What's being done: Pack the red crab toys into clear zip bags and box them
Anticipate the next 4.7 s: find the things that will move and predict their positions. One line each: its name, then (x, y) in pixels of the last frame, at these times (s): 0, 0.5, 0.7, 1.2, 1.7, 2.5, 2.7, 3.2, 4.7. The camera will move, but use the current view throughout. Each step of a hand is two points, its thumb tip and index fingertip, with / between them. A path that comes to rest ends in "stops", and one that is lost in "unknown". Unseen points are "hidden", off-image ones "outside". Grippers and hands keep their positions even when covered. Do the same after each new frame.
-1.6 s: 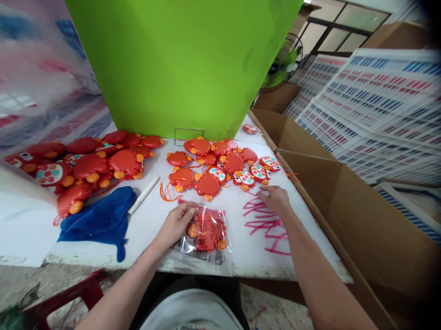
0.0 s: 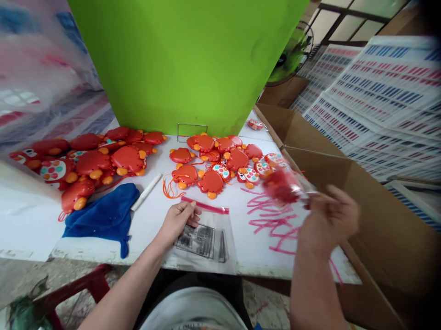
red crab toy: (212, 182) (211, 182) (211, 182) (212, 183) (242, 194) (216, 197) (213, 201) (209, 213) (210, 241)
left hand: (197, 202)/(198, 213) (203, 223)/(206, 216) (206, 222)/(203, 211) (204, 215)/(201, 210) (200, 212)/(198, 209) (206, 218)/(211, 215) (209, 216)/(207, 211) (209, 214)/(207, 213) (206, 217)/(213, 208)
right hand: (313, 196)/(326, 187) (215, 183)/(220, 167) (212, 185)/(220, 166) (211, 189)/(217, 175) (246, 200)/(248, 190) (220, 200)/(221, 194) (217, 196)/(214, 192) (223, 200)/(217, 196) (211, 209)/(203, 194)

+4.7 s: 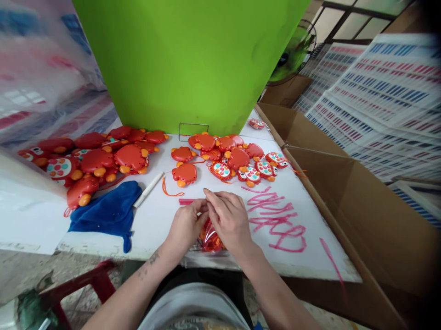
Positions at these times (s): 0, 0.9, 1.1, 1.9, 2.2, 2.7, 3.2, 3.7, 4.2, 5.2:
red crab toy: (211, 237) (207, 228) (209, 228) (217, 235) (221, 236) (334, 182) hidden hidden hidden hidden
clear zip bag: (211, 233) (207, 225) (209, 225) (216, 233) (218, 234) (340, 184) hidden hidden hidden hidden
red crab toy: (185, 172) (185, 172) (185, 172) (185, 172) (185, 172) (185, 172) (184, 173) (206, 184) (230, 193) (207, 211)
left hand: (207, 214)/(214, 205) (200, 202)/(200, 204) (202, 206)/(198, 207) (203, 215)/(209, 210) (199, 212)/(197, 223) (201, 208)/(201, 210) (206, 214)/(200, 210) (208, 214)/(203, 195) (206, 216)/(207, 214) (205, 208)/(203, 211)
right hand: (212, 206)/(204, 190) (307, 232)/(305, 227) (340, 235)/(357, 217) (241, 218)/(238, 212) (250, 210)/(244, 212) (358, 214)/(357, 211) (189, 180)/(188, 165) (210, 180)/(215, 165) (239, 190)/(241, 177) (224, 202)/(219, 194)

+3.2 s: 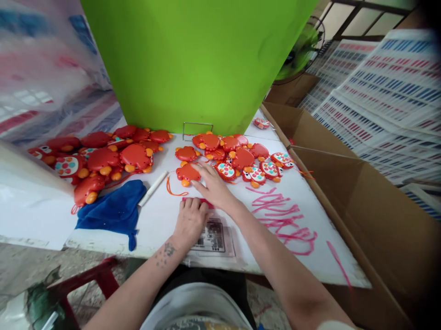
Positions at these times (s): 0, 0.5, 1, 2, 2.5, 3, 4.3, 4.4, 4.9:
red crab toy: (189, 172) (210, 184) (235, 193) (212, 211) (215, 229) (219, 229) (225, 241) (227, 239) (221, 232)
clear zip bag: (209, 234) (209, 233) (210, 233) (213, 235) (216, 228) (218, 225) (224, 236) (226, 234) (220, 229)
left hand: (210, 213)/(204, 210) (212, 214)/(207, 194) (210, 216)/(211, 214) (210, 208)/(208, 211) (206, 201)/(205, 194) (213, 205)/(210, 209) (220, 217)/(226, 218) (220, 215)/(227, 213) (207, 207)/(209, 209)
right hand: (194, 180)/(192, 164) (214, 180)/(219, 164) (245, 190)/(247, 177) (228, 202)/(223, 194) (236, 201)/(238, 186) (241, 205)/(247, 186) (229, 207)/(223, 192) (244, 204)/(241, 191) (336, 236)/(344, 219)

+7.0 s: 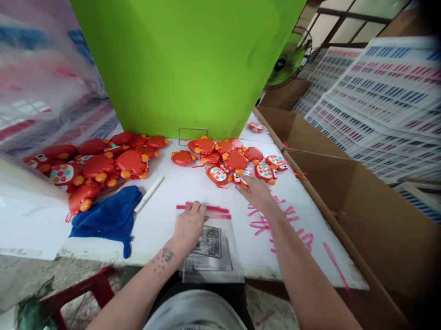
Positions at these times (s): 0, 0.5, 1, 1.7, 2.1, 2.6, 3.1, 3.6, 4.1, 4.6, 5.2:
red crab toy: (244, 177) (229, 193) (223, 193) (210, 220) (207, 245) (208, 238) (208, 243) (207, 226) (210, 224) (210, 226) (214, 231)
clear zip bag: (208, 242) (207, 240) (207, 240) (206, 236) (208, 242) (209, 232) (209, 239) (207, 221) (209, 221) (209, 223) (212, 226)
pink seal strip: hidden hidden hidden hidden hidden hidden hidden (243, 193) (256, 196) hidden hidden
left hand: (205, 216)/(203, 213) (207, 216)/(207, 218) (206, 217)/(209, 214) (204, 212)/(206, 215) (207, 214)/(207, 218) (200, 211)/(201, 214) (201, 214)/(209, 211) (195, 201)/(196, 201) (197, 201)/(196, 200) (190, 199)/(183, 195) (204, 206)/(199, 206)
right hand: (238, 184)/(240, 174) (227, 201)/(225, 184) (226, 203)/(227, 185) (224, 201)/(222, 196) (224, 205)/(226, 190) (224, 206)/(221, 194) (207, 204)/(195, 190) (260, 187)/(256, 185) (286, 187)/(285, 178) (232, 204)/(229, 205) (227, 211)/(226, 211)

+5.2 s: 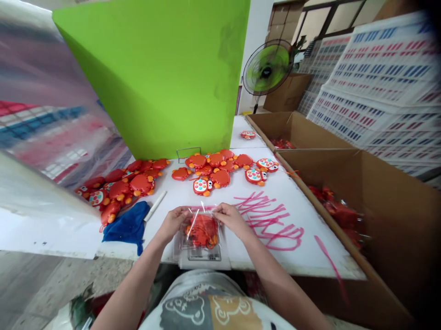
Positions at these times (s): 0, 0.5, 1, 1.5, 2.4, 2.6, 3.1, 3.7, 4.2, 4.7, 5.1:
red crab toy: (203, 231) (204, 224) (210, 213) (310, 164) hidden hidden hidden hidden hidden hidden hidden
clear zip bag: (201, 227) (203, 224) (205, 215) (311, 166) hidden hidden hidden hidden hidden hidden hidden
red crab toy: (255, 175) (255, 175) (255, 175) (255, 175) (236, 187) (231, 191) (211, 203) (207, 214) (206, 222) (204, 221) (206, 218)
clear zip bag: hidden hidden hidden (201, 232) (203, 232) (202, 232) (201, 231) (202, 226) (203, 217) (203, 216) (205, 213)
left hand: (191, 212)/(192, 212) (188, 210)/(189, 208) (191, 198)/(192, 202) (202, 247)/(207, 219) (205, 217)/(203, 215) (204, 215)/(204, 214) (205, 216)/(208, 216) (204, 209)/(204, 211) (194, 202)/(192, 197) (198, 203)/(203, 204) (195, 201)/(199, 203)
right hand: (214, 215)/(214, 215) (221, 210)/(220, 210) (223, 199)/(222, 205) (279, 175)/(283, 171) unknown

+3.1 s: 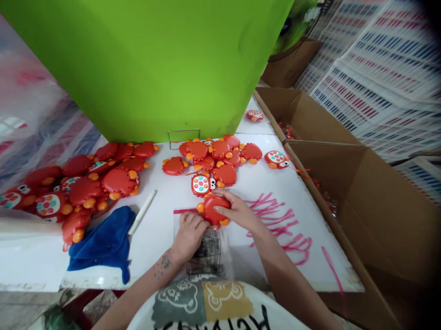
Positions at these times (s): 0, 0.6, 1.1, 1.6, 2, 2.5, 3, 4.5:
red crab toy: (216, 210) (209, 222) (210, 236) (210, 239) (210, 231) (208, 229) (208, 230) (277, 178)
clear zip bag: (204, 247) (207, 244) (209, 235) (210, 237) (210, 228) (209, 227) (209, 227) (280, 177)
pink seal strip: hidden hidden hidden hidden (228, 198) (261, 199) hidden hidden
left hand: (208, 228)/(211, 226) (210, 223)/(209, 225) (196, 214)/(191, 203) (202, 216)/(207, 215) (197, 212)/(201, 212) (200, 214)/(199, 214) (200, 212)/(196, 215) (196, 215)/(195, 212)
right hand: (215, 207)/(212, 192) (224, 212)/(218, 203) (227, 207)/(222, 199) (203, 211)/(194, 201) (242, 190)/(237, 187) (274, 185)/(273, 174) (248, 179)/(244, 179) (307, 187)/(300, 185)

